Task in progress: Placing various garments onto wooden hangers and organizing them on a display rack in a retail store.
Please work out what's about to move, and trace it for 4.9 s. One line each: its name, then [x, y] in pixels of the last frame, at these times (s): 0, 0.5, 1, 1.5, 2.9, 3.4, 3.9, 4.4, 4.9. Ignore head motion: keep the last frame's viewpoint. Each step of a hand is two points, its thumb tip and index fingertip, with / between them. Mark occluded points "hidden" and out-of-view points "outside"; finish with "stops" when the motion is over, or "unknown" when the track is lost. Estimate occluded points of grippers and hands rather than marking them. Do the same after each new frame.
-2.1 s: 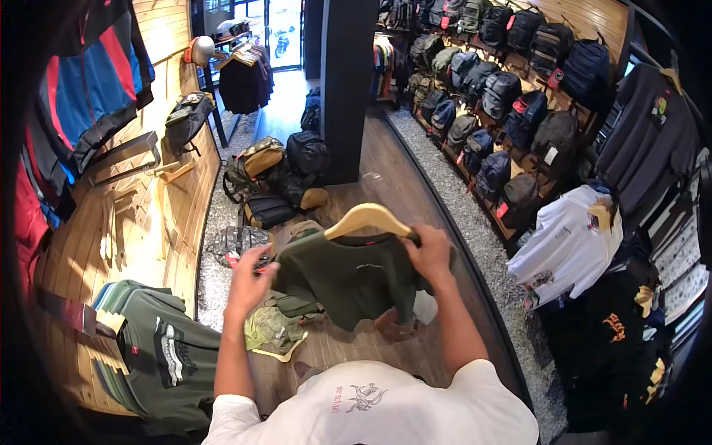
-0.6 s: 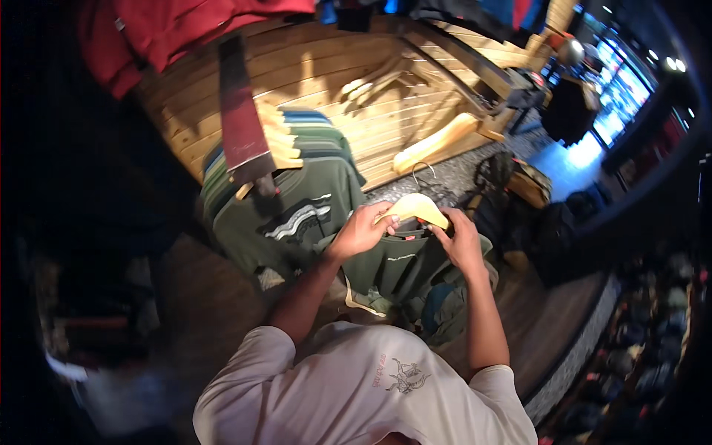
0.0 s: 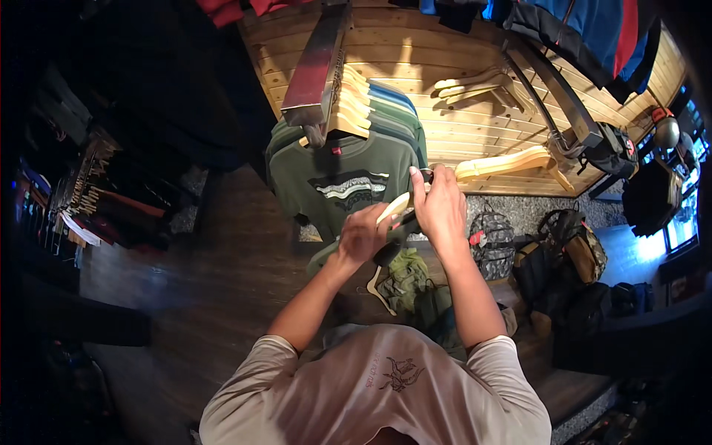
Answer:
dark green T-shirt: [362, 261] [358, 249] [367, 226] [346, 215] [300, 177] stops
wooden hanger: [395, 207] [372, 187] [354, 168] [332, 143] hidden hidden hidden hidden hidden
sage green T-shirt: [409, 284] [409, 284] [409, 284] [409, 284] [409, 284] [403, 279] [412, 279] [409, 260] [419, 265]
lime green T-shirt: [403, 265] [403, 265] [403, 265] [403, 265] [403, 265] [403, 265] [403, 265] [404, 289] [413, 278]
left hand: [395, 215]/[391, 209] [376, 194]/[374, 190] [354, 179]/[357, 174] [328, 158]/[331, 154] [395, 283]/[396, 283] [382, 281]/[381, 280] [419, 268]/[416, 275] [411, 252]/[409, 257] [407, 270]/[404, 276]
right hand: [413, 171]/[432, 178] [401, 155]/[417, 137] [378, 155]/[368, 153] [357, 159]/[357, 147] [394, 322]/[395, 323] [391, 298]/[394, 305] [390, 301]/[391, 298] [390, 289]/[387, 293] [395, 277]/[398, 272]

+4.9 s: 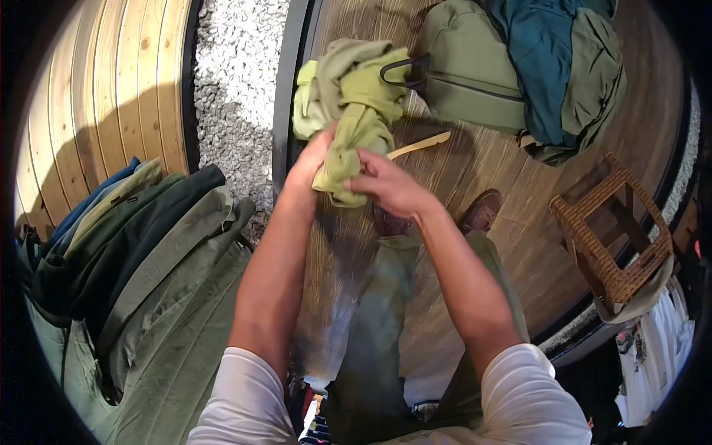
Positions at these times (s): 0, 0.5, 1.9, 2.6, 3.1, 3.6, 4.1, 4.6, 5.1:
sage green T-shirt: [332, 76] [287, 61] hidden hidden hidden hidden hidden hidden hidden
wooden hanger: [398, 152] [374, 159] [679, 220] hidden hidden hidden hidden hidden hidden
lime green T-shirt: [362, 122] [341, 92] hidden hidden hidden hidden hidden hidden hidden
left hand: [340, 111]/[357, 116] [312, 81]/[330, 83] unknown
right hand: [346, 176]/[335, 155] [428, 144]/[426, 128] [639, 298]/[632, 280] unknown

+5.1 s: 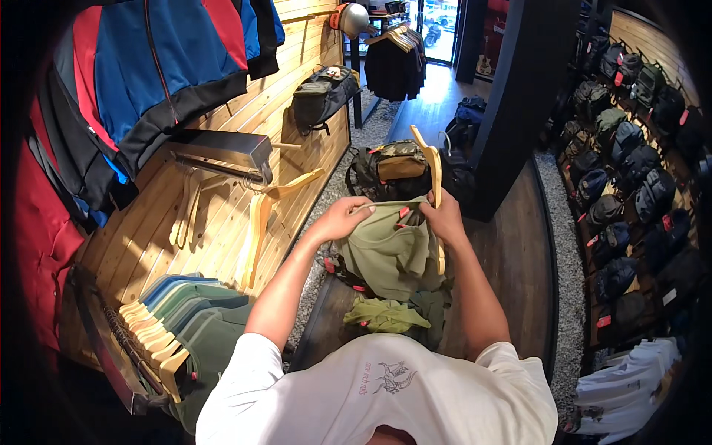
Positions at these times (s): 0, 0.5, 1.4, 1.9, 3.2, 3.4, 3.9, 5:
sage green T-shirt: [384, 250] [374, 252] [355, 256] [372, 256] [386, 247] [391, 243] [414, 253] [381, 209]
wooden hanger: [435, 165] [429, 182] [441, 179] [431, 217] [448, 185] [452, 179] [456, 167] [392, 96]
left hand: [373, 211]/[373, 211] [363, 193]/[365, 199] [363, 197]/[362, 198] [328, 199]/[337, 187] [327, 197]/[322, 179] [331, 221]/[324, 209] [370, 201]/[364, 172] [336, 143]/[332, 141]
right hand: [424, 204]/[434, 204] [422, 223]/[429, 219] [447, 182]/[432, 170] [429, 217]/[425, 209] [440, 184]/[442, 188] [451, 174]/[452, 180] [448, 164]/[454, 167] [470, 292]/[473, 284]

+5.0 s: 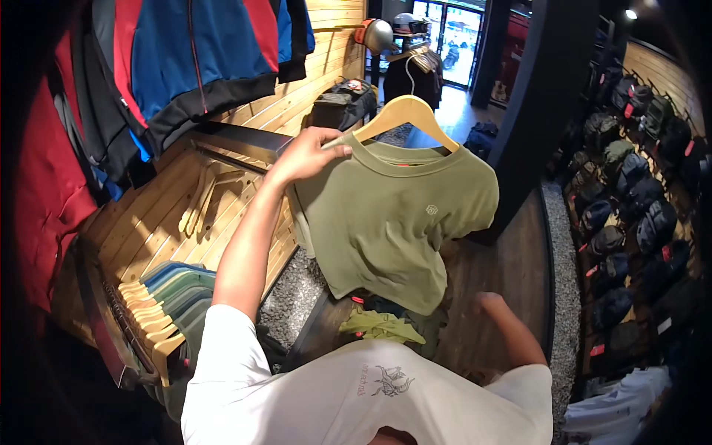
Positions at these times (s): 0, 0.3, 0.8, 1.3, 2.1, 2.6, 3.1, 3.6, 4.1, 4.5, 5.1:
sage green T-shirt: [389, 217] [377, 239] [380, 264] [378, 305] [276, 404] [285, 411] [283, 394] [249, 384] [233, 379] [233, 365] [221, 361]
wooden hanger: [407, 111] [422, 157] [433, 187] [366, 285] [222, 441] [235, 427] [227, 394] [182, 368] [170, 356] stops
left hand: [351, 151]/[348, 149] [364, 186]/[361, 181] [295, 293]/[287, 293] [274, 334]/[273, 324] [196, 421]/[221, 401] [229, 392]/[212, 399] [206, 399]/[195, 380] [198, 399]/[191, 387] [181, 375]/[178, 365] [192, 398]/[188, 389] [301, 373]/[301, 364]
right hand: [468, 307]/[471, 300] [437, 187]/[451, 171] [436, 197]/[443, 184] [380, 282]/[383, 264] [255, 410]/[246, 397] [257, 400]/[264, 393] [243, 385]/[249, 371] [205, 357]/[204, 340] [191, 347]/[181, 323] [216, 353]/[210, 331] [374, 354]/[380, 335]

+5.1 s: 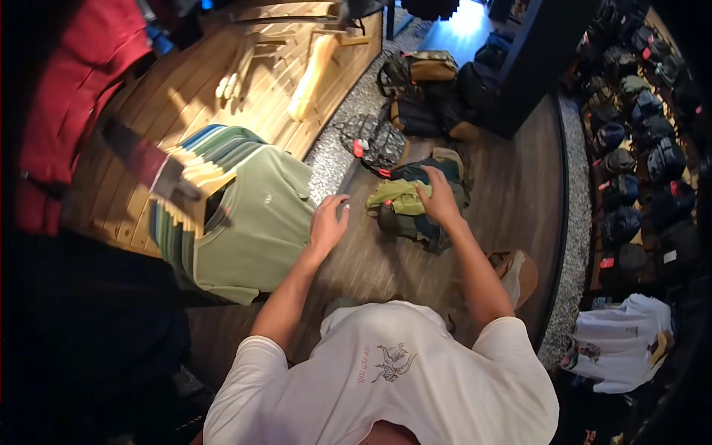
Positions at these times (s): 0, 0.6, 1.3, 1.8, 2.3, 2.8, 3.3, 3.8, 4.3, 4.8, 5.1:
lime green T-shirt: [397, 197] [397, 197] [401, 192] [429, 162] [444, 125] [453, 146] [439, 141] [427, 91] [405, 106] [404, 84] [405, 94]
left hand: [346, 207]/[346, 198] [379, 207]/[379, 206] [386, 206]/[387, 210] [420, 147]/[420, 143] [421, 140]/[415, 151] [442, 110]/[449, 116] [451, 121]/[439, 111] [395, 86]/[395, 89] [399, 76]/[397, 70] [376, 60]/[373, 56] [399, 58]/[395, 57]
right hand: [418, 187]/[424, 167] [434, 216]/[439, 210] [416, 197]/[422, 193] [448, 162]/[453, 165] [469, 113]/[462, 111] [455, 148]/[451, 143] [459, 96]/[452, 104] [442, 56]/[451, 48] [440, 61]/[433, 57] [443, 47]/[436, 53] [412, 64]/[414, 42]

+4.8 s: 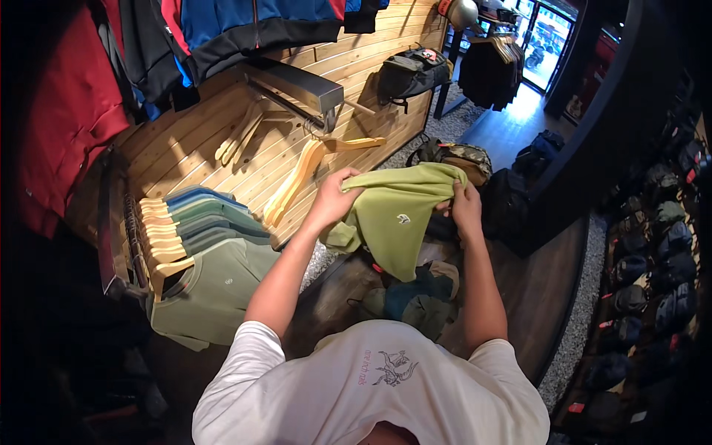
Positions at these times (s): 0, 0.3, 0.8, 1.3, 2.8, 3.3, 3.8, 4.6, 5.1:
lime green T-shirt: [395, 214] [390, 231] [362, 250] [345, 248] [373, 272] [395, 263] [385, 262] [376, 251] [385, 248]
wooden hanger: [317, 149] [317, 149] [317, 149] [317, 149] [435, 223] [461, 209] [460, 220] [495, 211] [442, 222]
left hand: [362, 186]/[362, 178] [389, 191]/[387, 185] [346, 214]/[347, 205] [323, 206]/[327, 212] [395, 245]/[399, 241] [392, 228]/[393, 220] [407, 211]/[409, 205] [410, 200]/[411, 194] [392, 173]/[395, 172]
right hand: [453, 180]/[445, 183] [397, 207]/[410, 176] [375, 193]/[377, 193] [369, 202]/[374, 194] [412, 236]/[417, 240] [431, 223]/[442, 229] [436, 223]/[450, 227] [486, 218]/[496, 199] [439, 228]/[446, 215]

